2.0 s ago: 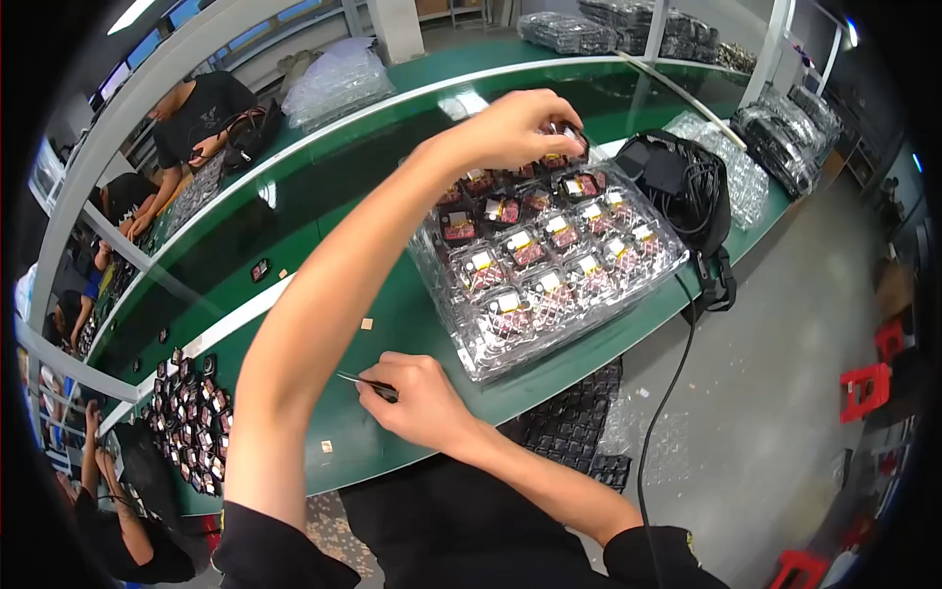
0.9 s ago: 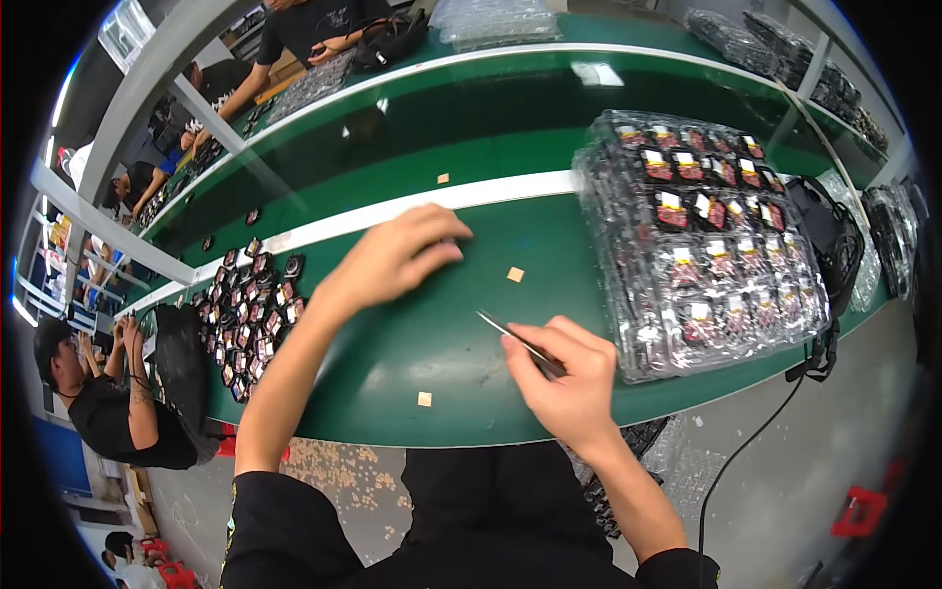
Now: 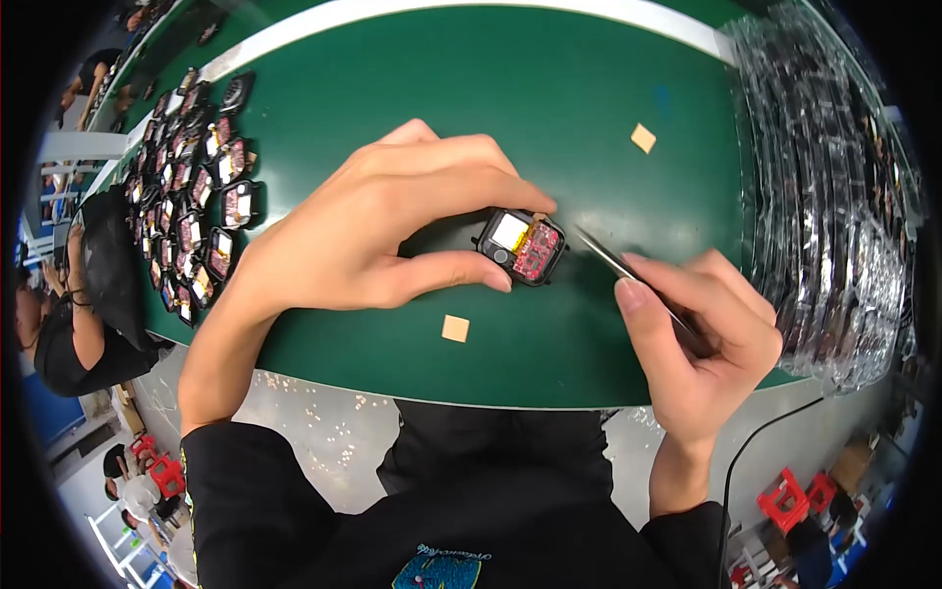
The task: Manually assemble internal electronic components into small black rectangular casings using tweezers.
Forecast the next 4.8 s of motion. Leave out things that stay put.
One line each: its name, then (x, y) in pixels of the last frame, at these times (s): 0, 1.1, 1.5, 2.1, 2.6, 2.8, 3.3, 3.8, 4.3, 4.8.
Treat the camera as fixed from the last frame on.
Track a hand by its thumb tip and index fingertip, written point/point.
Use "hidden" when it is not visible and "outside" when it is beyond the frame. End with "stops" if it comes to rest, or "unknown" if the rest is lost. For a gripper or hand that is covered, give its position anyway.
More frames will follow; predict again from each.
metal tweezers: (642, 287) (602, 290) (614, 281) (610, 279) (603, 280) (601, 278) (604, 289) (602, 290) (605, 283) (583, 270)
black watch casing: (521, 246) (533, 250) (523, 253) (522, 243) (522, 244) (517, 251) (507, 258) (505, 259) (505, 250) (510, 229)
left hand: (481, 287)/(531, 204) (497, 305)/(540, 206) (489, 303)/(528, 202) (487, 305)/(518, 203) (486, 304)/(518, 199) (478, 308)/(513, 200) (468, 307)/(509, 215) (476, 311)/(503, 223) (466, 293)/(514, 212) (476, 263)/(524, 196)
right hand: (626, 285)/(634, 258) (596, 284)/(600, 259) (608, 287)/(611, 261) (602, 279)/(602, 254) (599, 277)/(597, 245) (601, 283)/(597, 254) (594, 287)/(589, 270) (594, 288)/(590, 271) (600, 276)/(599, 256) (583, 282)/(592, 285)

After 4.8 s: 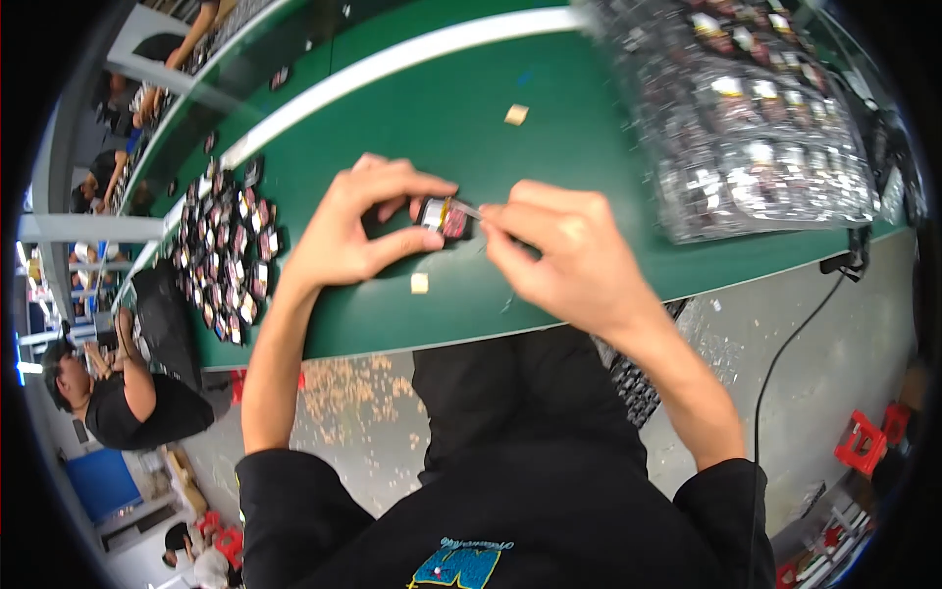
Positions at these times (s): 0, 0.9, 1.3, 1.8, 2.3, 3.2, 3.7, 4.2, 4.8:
metal tweezers: (493, 224) (505, 193) (515, 187) (511, 176) (503, 161) (523, 152) (352, 390) outside (135, 345)
black watch casing: (446, 218) (815, 63) hidden hidden hidden hidden hidden hidden hidden
black watch casing: hidden hidden hidden (322, 60) (328, 57) (363, 38) (364, 47) (377, 92) (397, 109)
left hand: (430, 248)/(448, 192) (829, 94)/(820, 65) (777, 29)/(790, 23) (321, 84)/(324, 63) (327, 67)/(325, 61) (368, 50)/(364, 29) (367, 48)/(355, 41) (388, 90)/(368, 85) (428, 103)/(389, 86)
right hand: (496, 233)/(504, 233) (484, 182)/(494, 190) (499, 184)/(501, 184) (506, 180)/(508, 171) (513, 171)/(515, 162) (530, 157)/(533, 161) unknown

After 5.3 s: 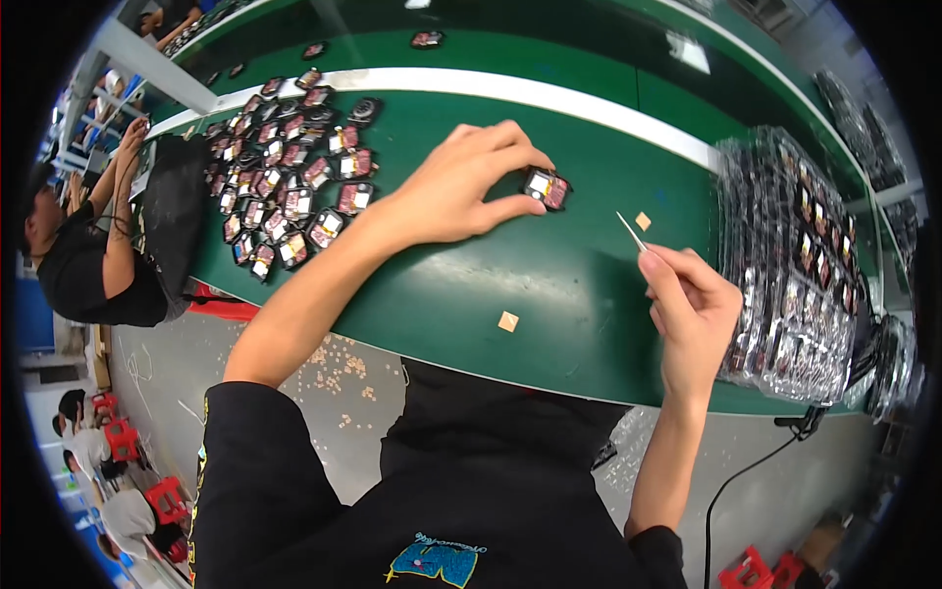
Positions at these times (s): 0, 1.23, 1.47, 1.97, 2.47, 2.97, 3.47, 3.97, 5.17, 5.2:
metal tweezers: (642, 247) (604, 285) (605, 285) (602, 284) (598, 283) (597, 287) (594, 295) (610, 282) (607, 290) (604, 290)
black watch casing: (546, 188) (553, 257) (549, 255) (550, 255) (541, 259) (542, 260) (536, 263) (532, 248) hidden hidden
left hand: (536, 208)/(549, 169) (525, 287)/(559, 230) (523, 285)/(556, 227) (523, 282)/(552, 230) (515, 288)/(544, 234) (522, 289)/(546, 241) (510, 287)/(544, 244) (513, 270)/(537, 226) (737, 79)/(740, 70) (705, 59)/(705, 50)
right hand: (643, 259)/(642, 248) (601, 287)/(599, 271) (604, 289)/(603, 273) (601, 288)/(602, 262) (597, 291)/(595, 269) (592, 292)/(589, 272) (593, 297)/(591, 280) (604, 278)/(610, 263) (604, 289)/(605, 278) (602, 288)/(603, 276)

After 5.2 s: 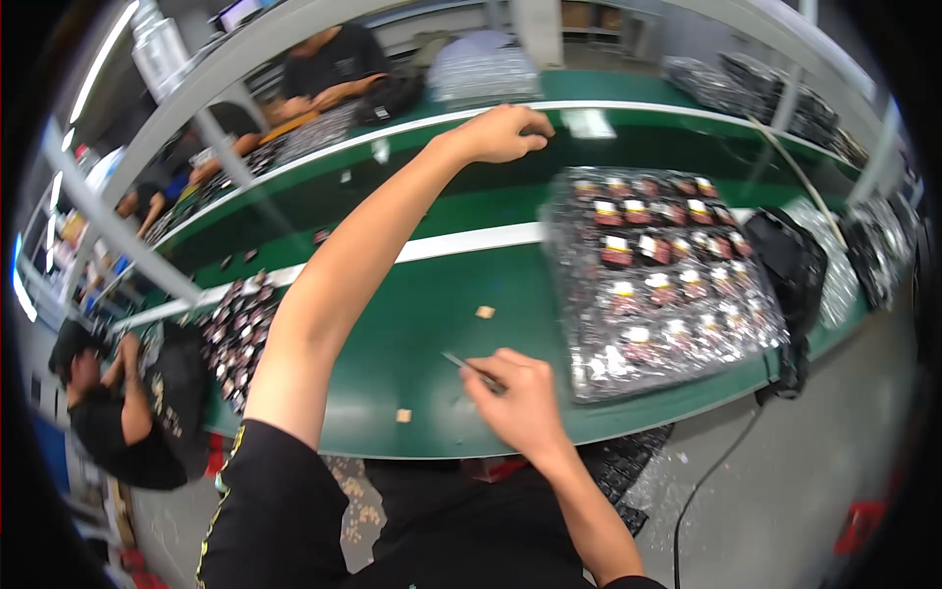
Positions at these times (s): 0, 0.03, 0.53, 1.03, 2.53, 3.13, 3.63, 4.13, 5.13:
metal tweezers: (474, 373) (470, 373) (481, 358) hidden (503, 359) (500, 367) hidden hidden (516, 345)
left hand: (540, 149)/(545, 137) (510, 151)/(514, 140) (452, 215)/(446, 201) (408, 221)/(394, 198) (326, 239)/(321, 228) (285, 256)/(285, 240) (322, 245)/(320, 230) (295, 242)/(284, 227) (441, 365)/(431, 337)
right hand: (469, 372)/(470, 365) (466, 372)/(467, 364) (485, 369)/(494, 359) (503, 360)/(512, 355) (502, 367)/(507, 360) (498, 370)/(498, 363) (498, 361)/(512, 356) (509, 354)/(516, 353) (515, 352)/(516, 349)

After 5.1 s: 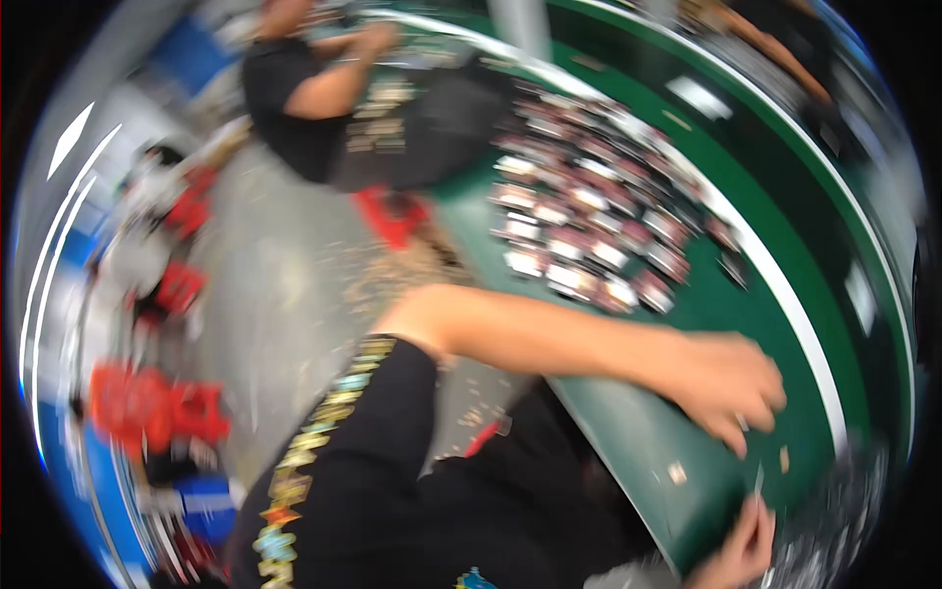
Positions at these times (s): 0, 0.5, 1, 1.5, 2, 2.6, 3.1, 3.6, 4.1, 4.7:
metal tweezers: (757, 493) (738, 505) (727, 498) (720, 486) (718, 479) (718, 485) (715, 489) (730, 487) (722, 475) (721, 475)
black watch casing: (742, 418) (716, 420) (702, 443) (702, 442) (706, 439) (701, 439) (698, 440) (699, 436) (846, 482) hidden
left hand: (728, 454)/(746, 422) (685, 430)/(737, 412) (668, 457)/(721, 432) (664, 459)/(721, 428) (671, 459)/(723, 422) (663, 457)/(715, 422) (663, 455)/(712, 425) (675, 450)/(720, 430) (828, 502)/(856, 473) unknown
right hand: (752, 499)/(751, 492) (732, 502)/(745, 496) (724, 491)/(733, 484) (717, 482)/(727, 474) (711, 486)/(732, 468) (712, 486)/(726, 472) (709, 488)/(723, 473) (727, 482)/(739, 476) (722, 475)/(731, 464) (724, 473)/(727, 466)

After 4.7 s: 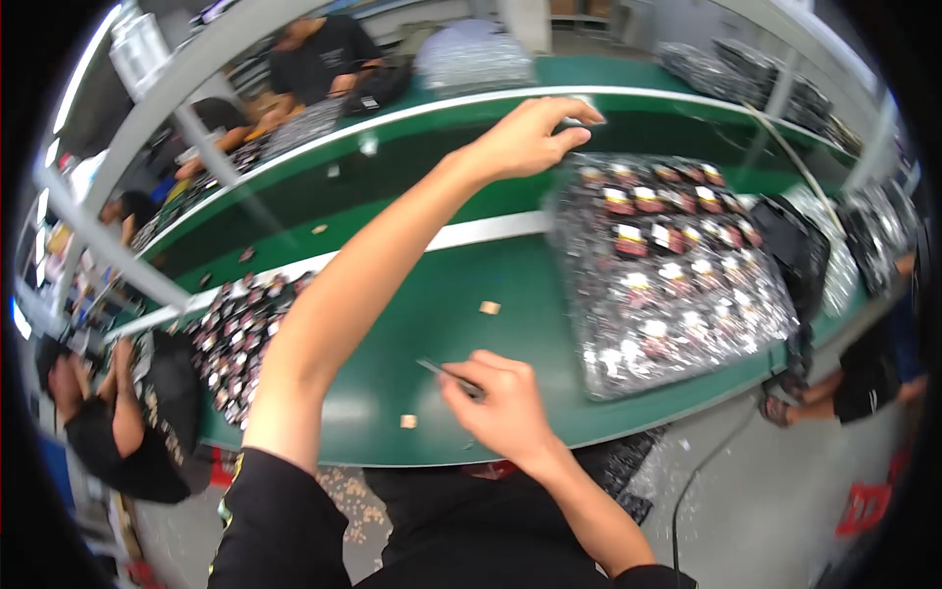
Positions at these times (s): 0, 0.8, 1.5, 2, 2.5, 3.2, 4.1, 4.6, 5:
metal tweezers: (453, 380) (469, 379) (497, 361) (471, 380) stops
black watch casing: hidden hidden (419, 334) (431, 376) (429, 377) (424, 373) stops
left hand: (590, 136)/(599, 122) (325, 251)/(322, 226) (417, 356)/(418, 313) (421, 397)/(431, 354) (420, 402)/(429, 358) (413, 398)/(421, 354) (403, 395)/(424, 357) stops
right hand: (448, 378)/(449, 371) (461, 377)/(462, 366) (499, 364)/(499, 355) (466, 378)/(466, 364) (469, 380)/(464, 370) (464, 381)/(456, 363) (465, 384)/(458, 372) stops

